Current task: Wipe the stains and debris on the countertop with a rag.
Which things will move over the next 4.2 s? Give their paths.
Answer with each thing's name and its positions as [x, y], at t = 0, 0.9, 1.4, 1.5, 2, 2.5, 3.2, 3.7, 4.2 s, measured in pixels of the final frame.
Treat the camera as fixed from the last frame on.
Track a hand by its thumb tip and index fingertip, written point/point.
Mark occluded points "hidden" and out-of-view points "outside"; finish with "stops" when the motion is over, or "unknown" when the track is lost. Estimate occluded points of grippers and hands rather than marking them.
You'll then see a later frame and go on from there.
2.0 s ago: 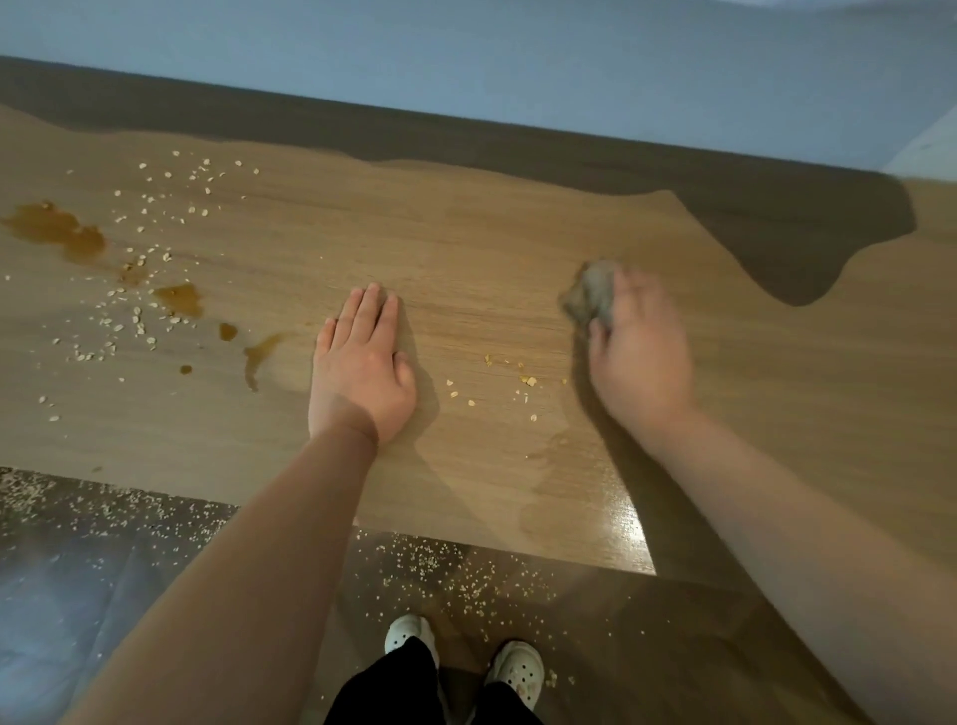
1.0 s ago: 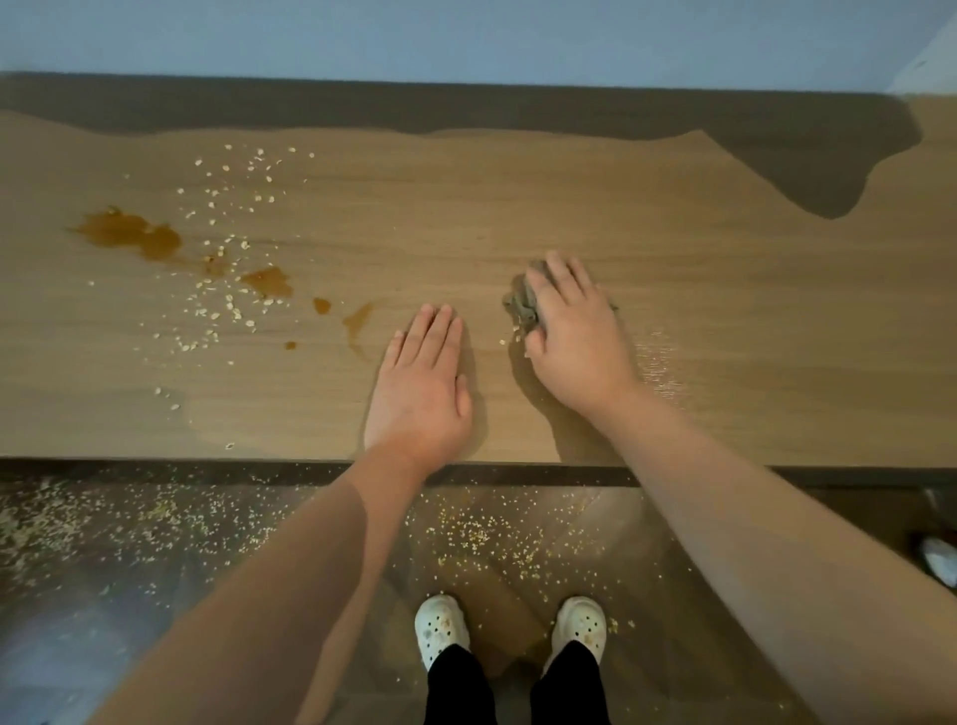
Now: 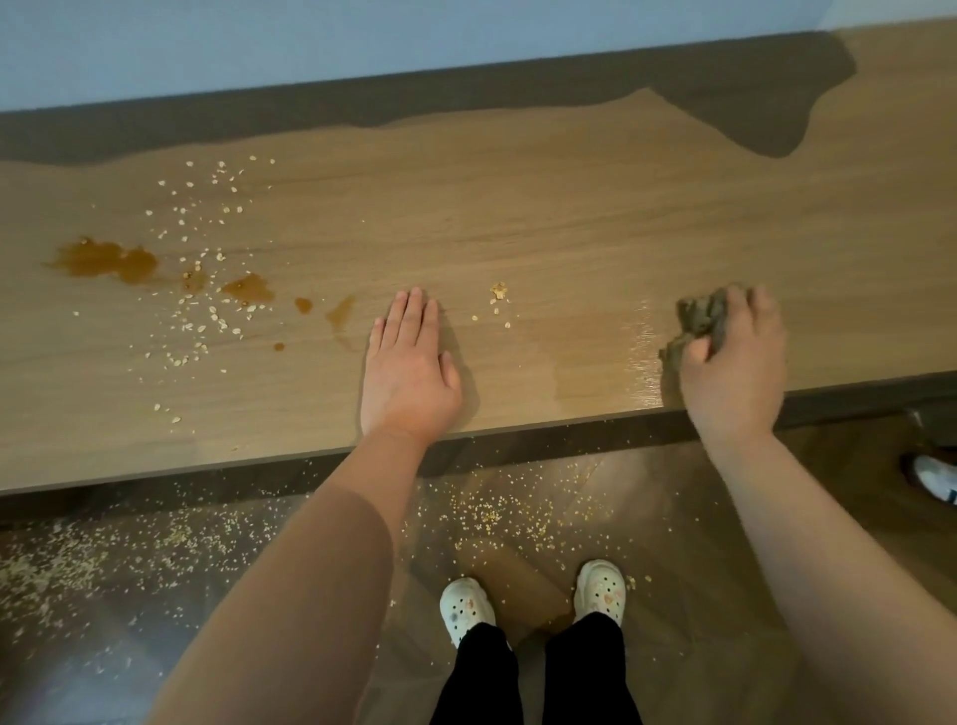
crumpled gray rag: [703, 324] [660, 317] [550, 278] [601, 246] [537, 221] [538, 286] [594, 345] [456, 287] [440, 370]
left hand: [440, 345]/[422, 291] [353, 379]/[327, 315] [346, 377]/[300, 323] [344, 379]/[305, 326] [345, 381]/[310, 329] [344, 383]/[309, 330] [346, 381]/[308, 326] [344, 383]/[313, 325] [334, 386]/[311, 327]
right hand: [702, 344]/[733, 292] [652, 334]/[691, 288] [556, 292]/[571, 238] [598, 256]/[630, 213] [539, 236]/[547, 194] [539, 303]/[547, 255] [590, 360]/[600, 318] [464, 300]/[444, 251] [467, 399]/[416, 371]

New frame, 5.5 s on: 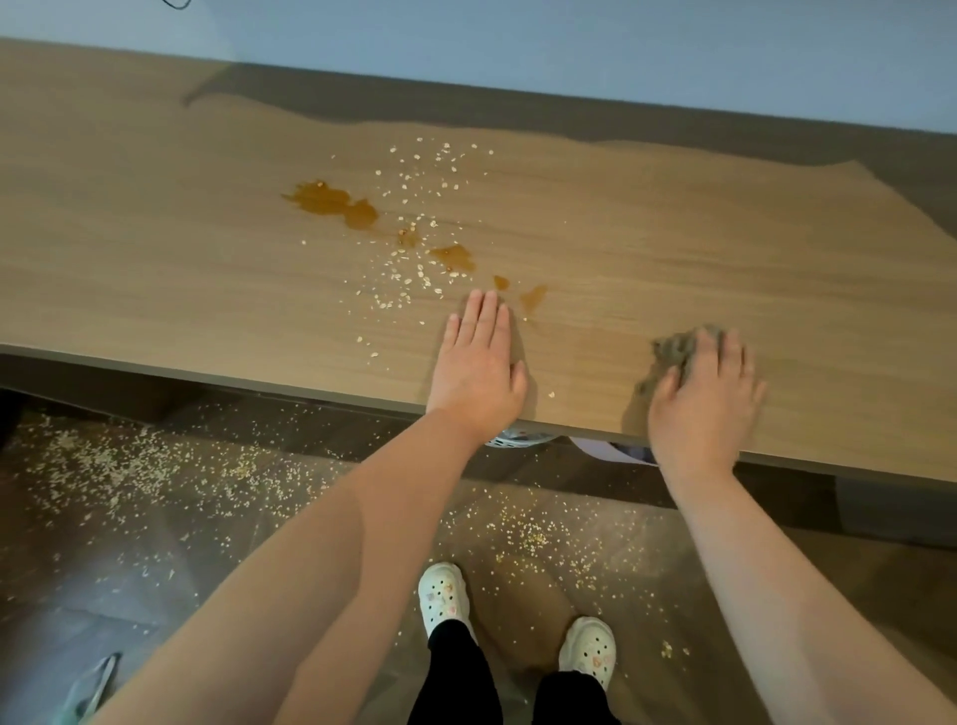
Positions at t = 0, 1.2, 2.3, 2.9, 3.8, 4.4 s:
crumpled gray rag: [683, 354] [478, 336] [537, 270] [592, 209] [550, 180] [572, 144]
left hand: [516, 350]/[496, 291] [313, 307]/[302, 256] [313, 289]/[307, 258] [331, 293]/[316, 252] [324, 279]/[314, 256] [321, 245]/[283, 215]
right hand: [676, 373]/[704, 335] [463, 358]/[486, 313] [546, 282]/[550, 242] [579, 224]/[618, 199] [542, 196]/[565, 171] [562, 156]/[583, 143]

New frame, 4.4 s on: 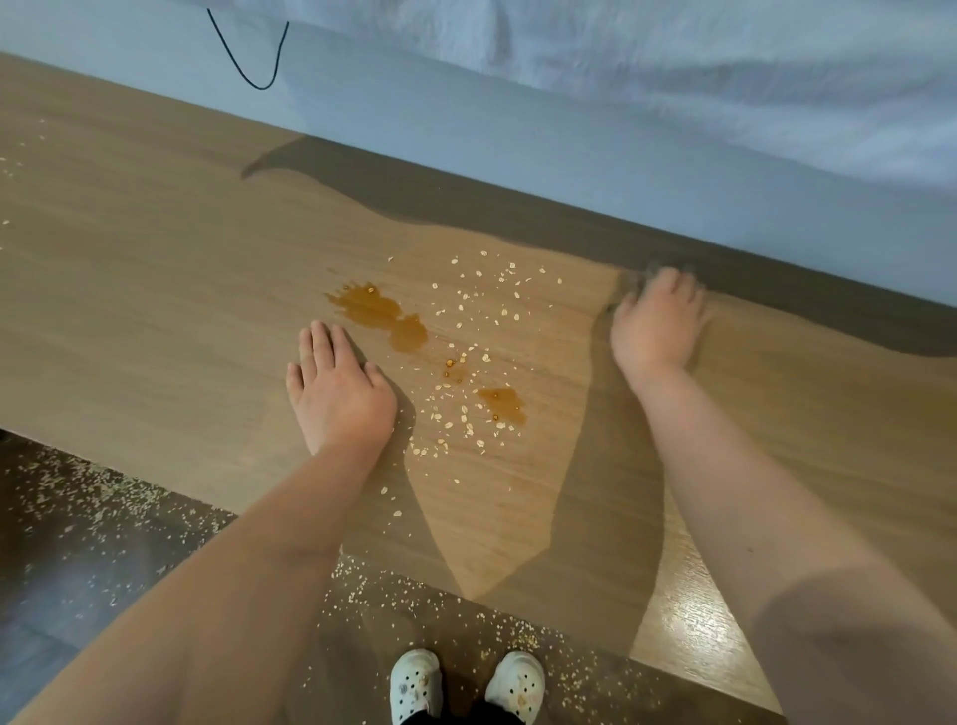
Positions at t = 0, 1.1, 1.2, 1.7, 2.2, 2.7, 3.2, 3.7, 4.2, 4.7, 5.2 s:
crumpled gray rag: [649, 284] [498, 273] [535, 263] [574, 234] [540, 303] [568, 331] [633, 340] [588, 354] [540, 375] [542, 434] [488, 468]
left hand: [359, 360]/[324, 320] [363, 360]/[324, 317] [363, 360]/[325, 316] [363, 359]/[324, 315] [362, 362]/[325, 318] [362, 362]/[325, 319] [363, 361]/[326, 319] [349, 381]/[341, 327] [302, 420]/[315, 359] stops
right hand: [636, 296]/[660, 284] [507, 295]/[499, 256] [540, 279]/[532, 243] [568, 247]/[580, 220] [551, 328]/[548, 290] [587, 357]/[582, 315] [636, 365]/[652, 305] [590, 378]/[600, 331] [540, 402]/[557, 349] [538, 461]/[557, 410] [480, 501]/[506, 440]

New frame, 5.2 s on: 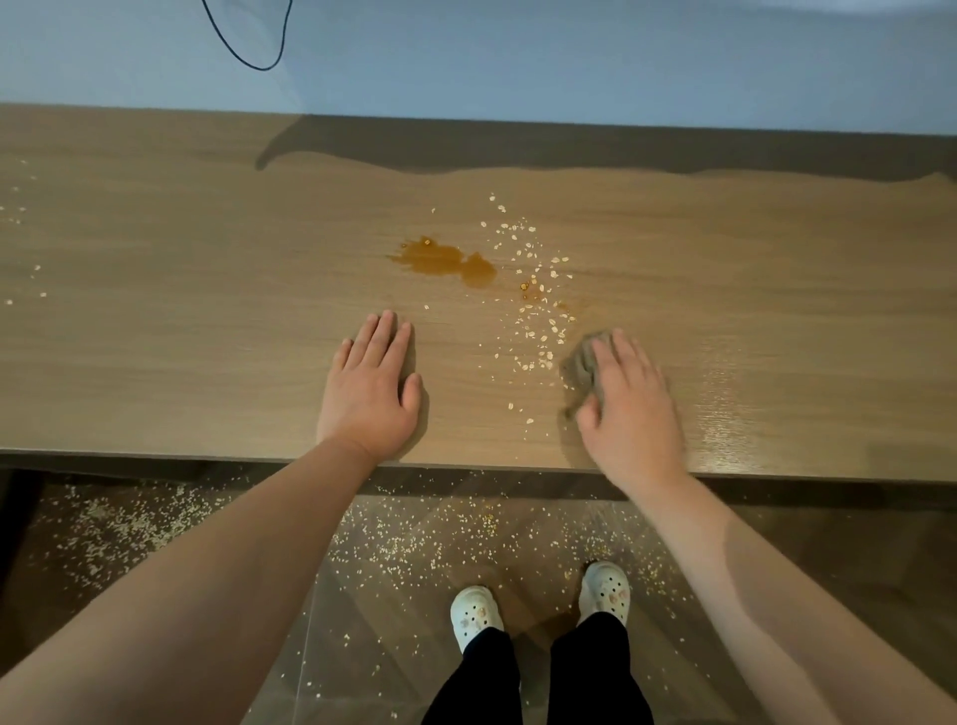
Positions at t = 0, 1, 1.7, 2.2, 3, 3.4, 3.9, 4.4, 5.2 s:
crumpled gray rag: [588, 366] [607, 394] [660, 361] [613, 298] [623, 185] [593, 159] [519, 172] [442, 216] [547, 190]
left hand: [413, 368]/[401, 316] [411, 368]/[401, 316] [411, 366]/[401, 313] [384, 353]/[364, 309] [371, 315]/[337, 276] stops
right hand: [590, 395]/[595, 339] [613, 424]/[621, 374] [644, 383]/[677, 342] [614, 325]/[623, 283] [623, 197]/[639, 170] [594, 175]/[598, 140] [526, 180]/[508, 147] [460, 220]/[418, 197] [564, 199]/[535, 166]

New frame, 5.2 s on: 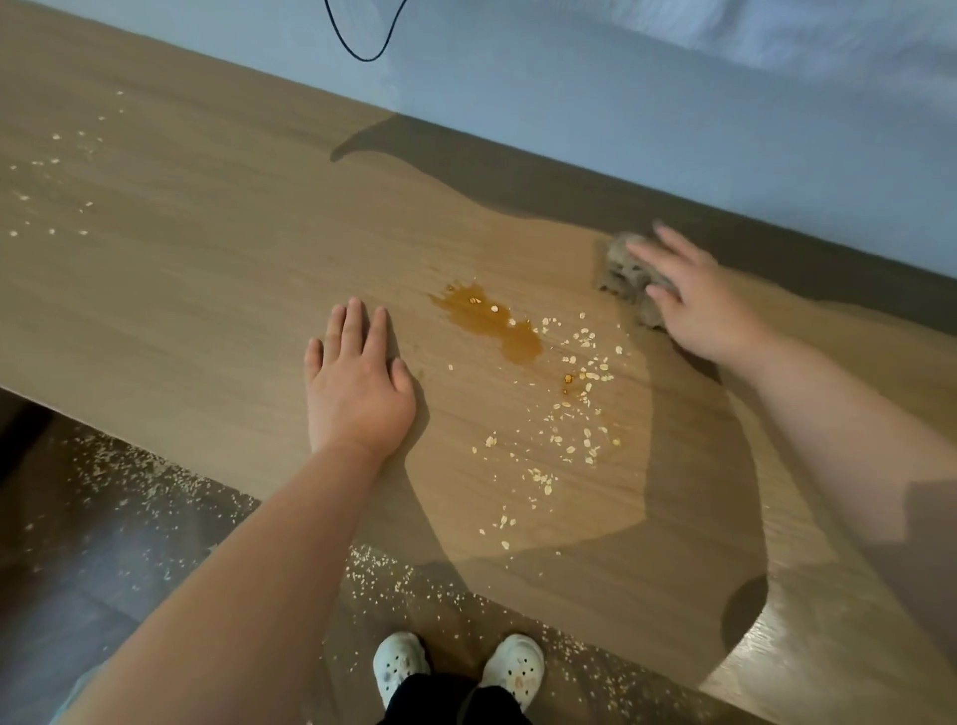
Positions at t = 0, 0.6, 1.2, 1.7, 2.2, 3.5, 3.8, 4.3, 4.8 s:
crumpled gray rag: [634, 271] [587, 315] [592, 302] [668, 282] [655, 345] [646, 372] [738, 404] [677, 426] [662, 400]
left hand: [392, 355]/[372, 300] [390, 356]/[372, 301] [388, 355]/[371, 301] [387, 355]/[370, 301] [391, 353]/[372, 300] [390, 354]/[371, 302] [391, 356]/[370, 302] [393, 356]/[376, 302] [365, 396]/[375, 335]
right hand: [650, 287]/[629, 240] [607, 345]/[587, 292] [618, 325]/[592, 276] [680, 307]/[671, 255] [657, 384]/[662, 331] [653, 414]/[654, 356] [729, 446]/[763, 396] [663, 463]/[705, 410] [662, 438]/[683, 376]

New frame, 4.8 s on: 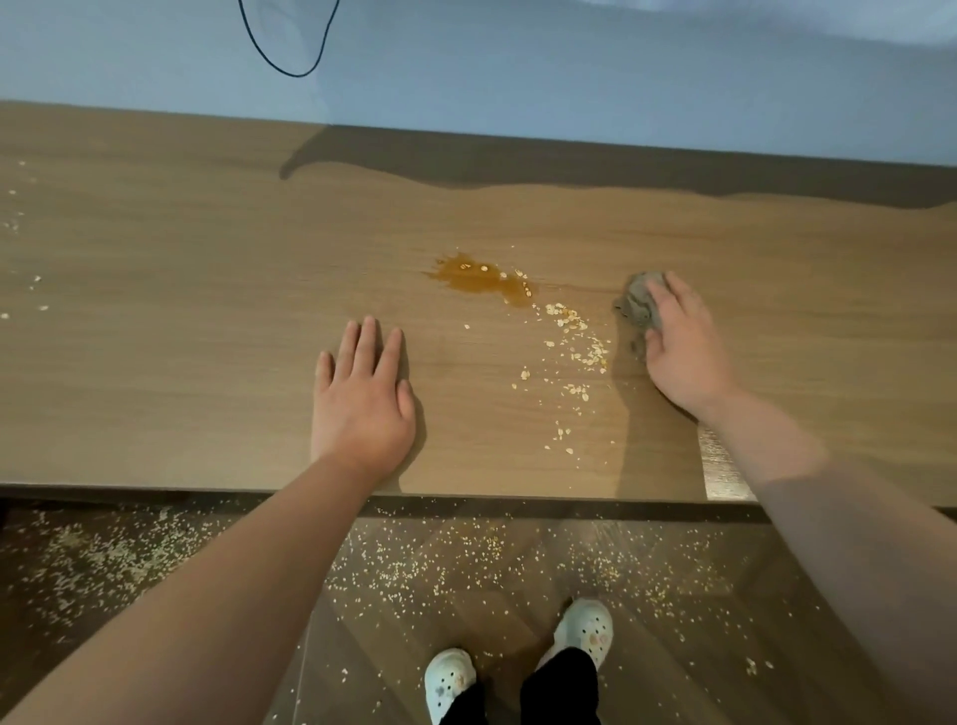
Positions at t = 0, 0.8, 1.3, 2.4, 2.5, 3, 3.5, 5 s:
crumpled gray rag: [643, 302] [522, 416] [614, 421] [579, 402] [590, 393] [580, 287] [496, 440] [537, 253]
left hand: [401, 374]/[389, 320] [398, 374]/[390, 322] [398, 371]/[390, 321] [400, 372]/[390, 322] [400, 372]/[390, 321] [401, 373]/[391, 319] [401, 377]/[391, 323] [380, 345]/[357, 301]
right hand: [653, 331]/[653, 278] [543, 438]/[502, 394] [627, 445]/[598, 377] [565, 430]/[572, 380] [590, 418]/[588, 369] [594, 311]/[589, 272] [512, 495]/[484, 434] [550, 273]/[534, 235]

